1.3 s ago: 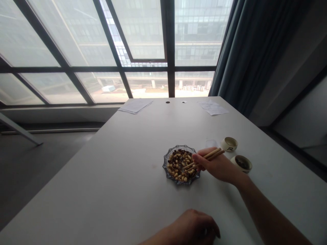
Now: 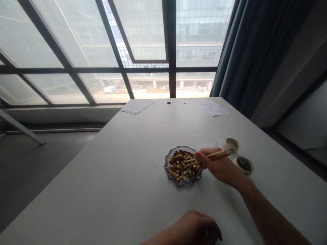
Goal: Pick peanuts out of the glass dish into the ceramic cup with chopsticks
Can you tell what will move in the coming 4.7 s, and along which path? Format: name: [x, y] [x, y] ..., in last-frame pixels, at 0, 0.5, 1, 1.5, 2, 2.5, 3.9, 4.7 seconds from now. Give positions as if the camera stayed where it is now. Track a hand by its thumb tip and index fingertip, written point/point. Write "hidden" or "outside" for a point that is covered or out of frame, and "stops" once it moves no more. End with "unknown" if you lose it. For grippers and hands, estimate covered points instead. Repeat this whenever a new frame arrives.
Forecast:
pair of wooden chopsticks: [206, 158] [204, 159] [200, 162] [198, 161] [197, 161] [212, 173] [231, 168] [255, 163]
small dark nut: hidden hidden hidden hidden hidden hidden [191, 150] [219, 141]
left hand: [209, 240]/outside [209, 240]/outside [210, 240]/[222, 244] [210, 240]/[222, 244] [210, 239]/[222, 244] [210, 241]/outside [207, 222]/[211, 223] [188, 226]/[206, 225]
right hand: [195, 153]/[198, 165] [193, 155]/[195, 165] [188, 159]/[190, 168] [189, 158]/[190, 167] [188, 158]/[188, 167] [204, 165]/[200, 172] [230, 157]/[220, 160] [259, 154]/[246, 156]

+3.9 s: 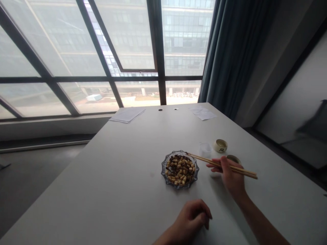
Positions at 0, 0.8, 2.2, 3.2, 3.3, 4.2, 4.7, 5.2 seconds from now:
pair of wooden chopsticks: [222, 165] [241, 159] [216, 170] [216, 176] [215, 174] [239, 162] [235, 162] [218, 174]
small dark nut: [186, 153] [210, 142] hidden hidden hidden hidden hidden hidden
left hand: [207, 220]/[210, 220] [189, 229]/[205, 224] [191, 230]/[202, 233] stops
right hand: [220, 156]/[213, 160] [243, 151]/[233, 154] [220, 166]/[211, 167] [218, 167]/[210, 173] [217, 166]/[210, 172] [246, 156]/[235, 158] [242, 157]/[231, 159] [220, 167]/[212, 171]

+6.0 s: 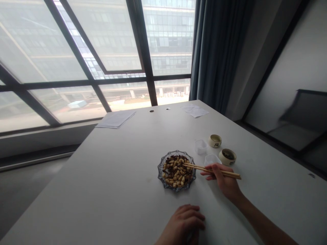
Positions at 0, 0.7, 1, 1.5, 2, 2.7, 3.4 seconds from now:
pair of wooden chopsticks: [212, 171] [228, 159] [234, 155] [225, 160] [209, 172] [205, 175] [233, 157]
small dark nut: hidden [195, 146] [203, 142] hidden hidden hidden hidden
right hand: [212, 164]/[205, 169] [233, 152]/[224, 156] [240, 148]/[230, 152] [231, 153]/[222, 157] [210, 166]/[203, 171] [204, 172]/[197, 175] [236, 150]/[228, 152]

